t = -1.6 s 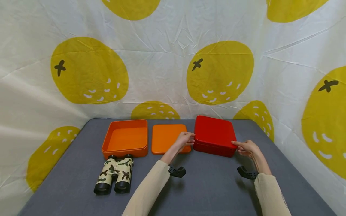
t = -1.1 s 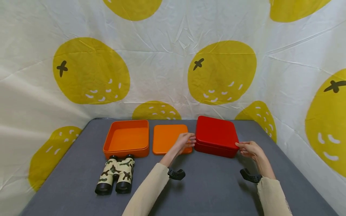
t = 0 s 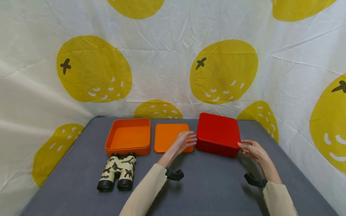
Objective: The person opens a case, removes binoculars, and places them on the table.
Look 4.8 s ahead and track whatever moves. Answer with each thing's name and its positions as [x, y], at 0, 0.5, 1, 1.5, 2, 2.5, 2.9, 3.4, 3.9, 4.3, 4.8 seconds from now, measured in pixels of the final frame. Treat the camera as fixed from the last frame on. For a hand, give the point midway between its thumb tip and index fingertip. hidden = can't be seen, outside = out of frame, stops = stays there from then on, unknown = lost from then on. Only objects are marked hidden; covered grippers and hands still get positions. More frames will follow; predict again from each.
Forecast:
red square lid: [218, 131] [218, 133] [215, 138] [209, 145] [200, 153] [191, 168] [184, 174] [178, 177] stops
left hand: [197, 132] [195, 134] [191, 139] [185, 146] [176, 155] [167, 168] [159, 174] [153, 178] stops
right hand: [243, 143] [244, 145] [241, 149] [237, 154] [229, 161] [221, 172] [213, 177] [208, 181] [205, 180] stops

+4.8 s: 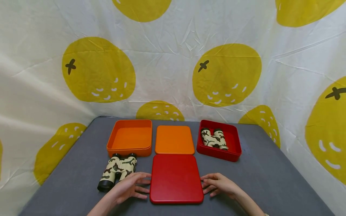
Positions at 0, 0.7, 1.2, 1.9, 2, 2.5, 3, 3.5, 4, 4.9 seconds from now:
left hand: [153, 176] [155, 170] [171, 160] [192, 153] [195, 153] [202, 150] [204, 149] [207, 150] stops
right hand: [205, 181] [210, 179] [219, 173] [230, 159] [231, 156] [231, 145] [230, 140] [225, 137] [219, 138] [216, 141]

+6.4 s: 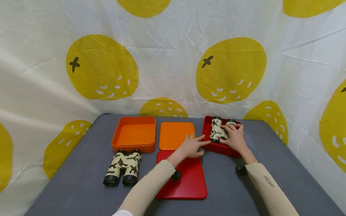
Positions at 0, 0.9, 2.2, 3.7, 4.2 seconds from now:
camouflage binoculars: [223, 131] [232, 131] [232, 150] [226, 171] [224, 172]
right hand: [225, 133] [236, 133] [236, 152] [228, 174] [227, 175]

